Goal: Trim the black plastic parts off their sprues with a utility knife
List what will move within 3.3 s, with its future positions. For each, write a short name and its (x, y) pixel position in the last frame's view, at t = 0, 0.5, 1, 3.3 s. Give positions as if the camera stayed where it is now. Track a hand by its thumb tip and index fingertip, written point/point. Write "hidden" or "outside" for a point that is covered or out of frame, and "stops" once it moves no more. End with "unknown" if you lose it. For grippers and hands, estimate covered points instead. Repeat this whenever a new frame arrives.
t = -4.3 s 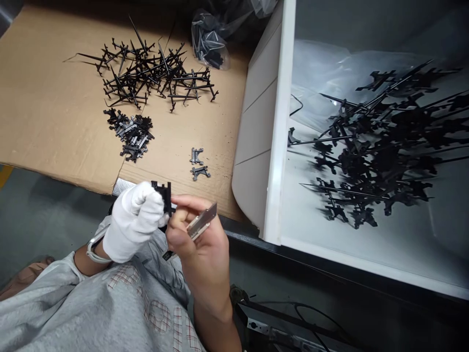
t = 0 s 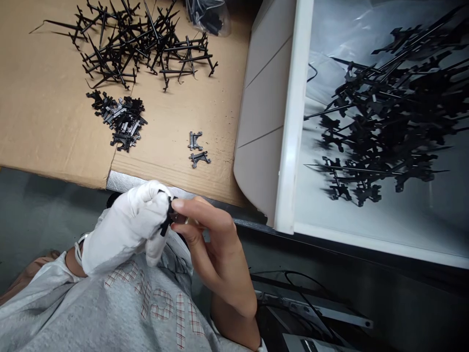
utility knife: (180, 219) (182, 223) (183, 222) (190, 216)
black H-shaped plastic part: hidden (168, 215) (168, 217) (176, 206)
right hand: (171, 225)/(164, 208) (169, 231)/(167, 206) (171, 227)/(170, 207) (173, 205)/(177, 207)

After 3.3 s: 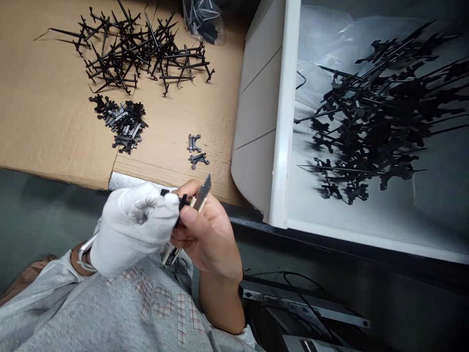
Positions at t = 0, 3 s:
utility knife: (192, 213) (210, 169)
black H-shaped plastic part: (198, 159) (177, 174)
left hand: (169, 195)/(139, 220) (184, 177)/(185, 186)
right hand: (177, 202)/(179, 205) (189, 168)/(173, 158)

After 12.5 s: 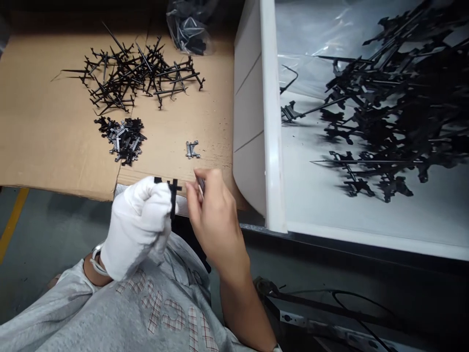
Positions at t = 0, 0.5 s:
utility knife: (201, 186) (180, 169)
right hand: (191, 183)/(185, 178) (160, 204)/(155, 210)

